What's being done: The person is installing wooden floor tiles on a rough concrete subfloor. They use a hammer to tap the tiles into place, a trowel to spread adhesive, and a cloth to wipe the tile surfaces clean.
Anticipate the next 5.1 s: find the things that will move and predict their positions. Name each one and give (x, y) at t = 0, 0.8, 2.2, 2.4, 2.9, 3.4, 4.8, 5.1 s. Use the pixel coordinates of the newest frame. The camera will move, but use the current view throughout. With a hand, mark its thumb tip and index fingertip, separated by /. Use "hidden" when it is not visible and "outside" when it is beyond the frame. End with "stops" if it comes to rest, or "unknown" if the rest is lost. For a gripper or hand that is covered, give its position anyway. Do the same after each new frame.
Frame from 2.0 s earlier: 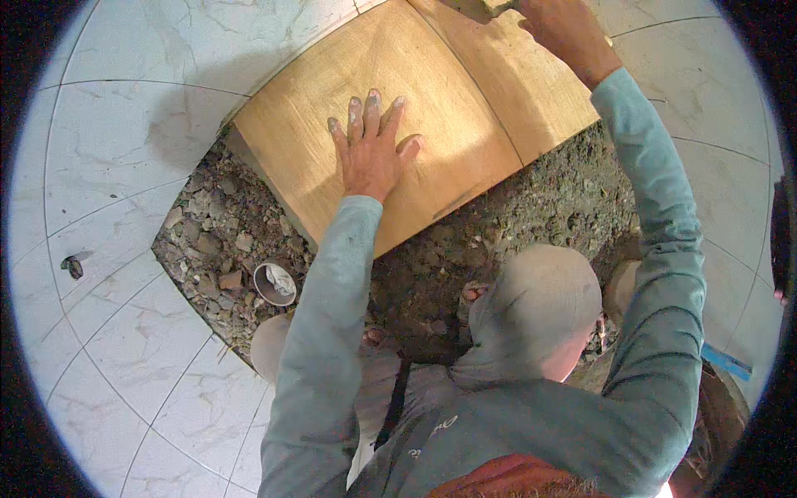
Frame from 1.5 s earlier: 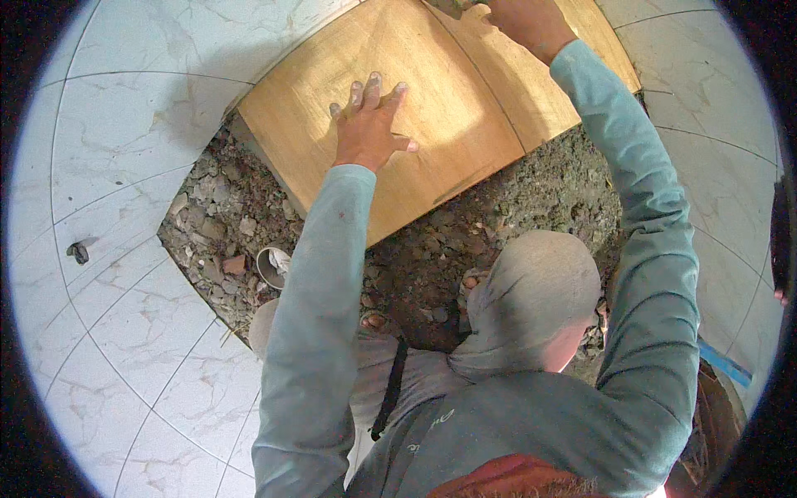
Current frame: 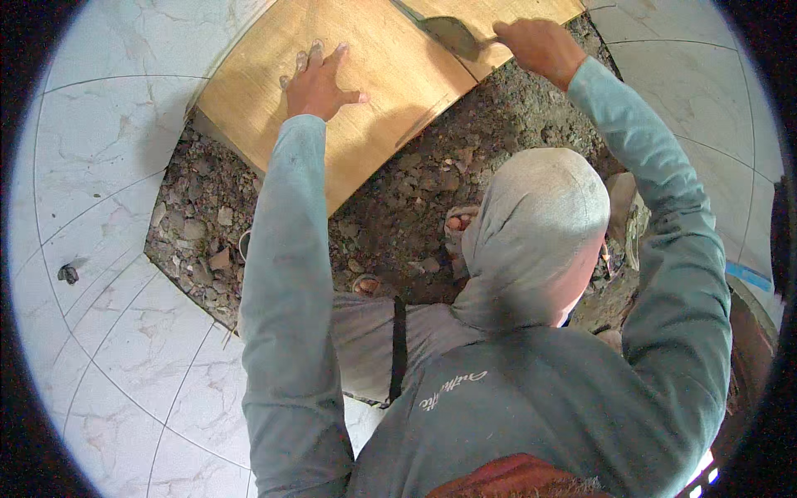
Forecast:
metal trowel with yellow handle: (461, 39) (510, 97) (566, 120) stops
dirty grey cloth: hidden hidden hidden hidden hidden (549, 290) outside outside
left hand: (364, 100)/(343, 47) (364, 95)/(346, 44) (306, 129)/(259, 93) (303, 125)/(259, 89) (287, 118)/(249, 85) (278, 114)/(240, 83) (308, 124)/(259, 90) (307, 127)/(258, 94)
right hand: (517, 38)/(507, 29) (567, 106)/(559, 96) (290, 50)/(291, 14) (300, 62)/(298, 28) (552, 238)/(558, 226) (556, 285)/(575, 267) outside outside

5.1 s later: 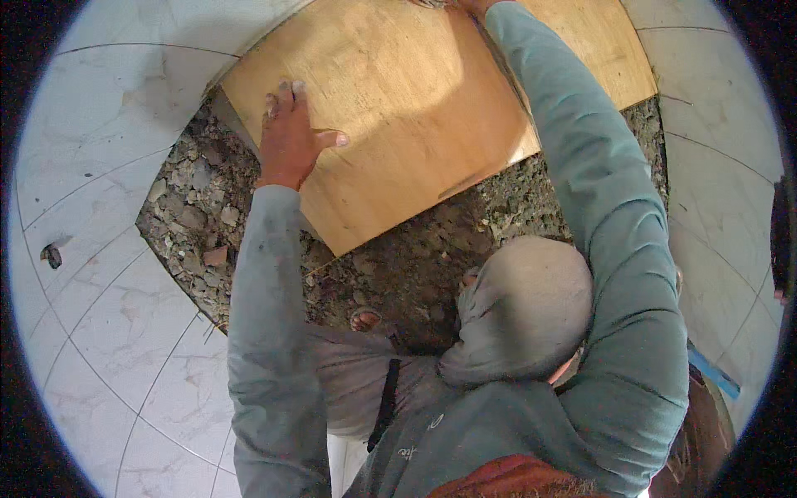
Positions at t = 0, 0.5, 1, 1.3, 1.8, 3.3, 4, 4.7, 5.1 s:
dirty grey cloth: (432, 4) (506, 102) (586, 63) (335, 37) outside (418, 35) (468, 69) (600, 14) outside
right hand: outside (530, 119)/(519, 96) (596, 66)/(594, 49) (341, 72)/(326, 57) outside (401, 73)/(386, 46) (429, 115)/(426, 87) outside outside

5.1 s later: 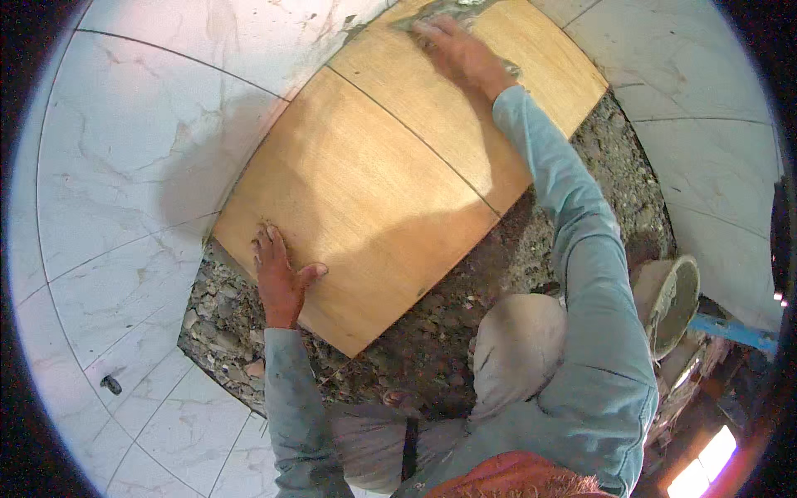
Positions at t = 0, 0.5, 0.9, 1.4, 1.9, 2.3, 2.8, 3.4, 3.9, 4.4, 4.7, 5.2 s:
dirty grey cloth: (448, 17) (454, 29) (365, 33) (333, 80) (420, 150) (548, 270) (615, 353) hidden hidden hidden hidden hidden
rubber mallet with wooden handle: hidden hidden hidden hidden hidden hidden (583, 313) (571, 293) (355, 165) (356, 151) (351, 145) (320, 162)
left hand: (323, 270)/(269, 229) (325, 270)/(271, 229) (326, 268)/(273, 229) (328, 265)/(275, 226) (327, 257)/(273, 219) (323, 247)/(273, 211) (419, 219)/(407, 186) (401, 173)/(356, 130) (380, 234)/(328, 178) (374, 231)/(326, 173) stops
right hand: (432, 48)/(416, 25) (390, 26)/(387, 13) outside (336, 58)/(340, 39) (436, 155)/(428, 135) (583, 322)/(581, 304) (575, 363)/(578, 350) (586, 351)/(589, 327) (442, 220)/(444, 185) (406, 192)/(409, 162) (397, 191)/(407, 164) (380, 201)/(401, 180)

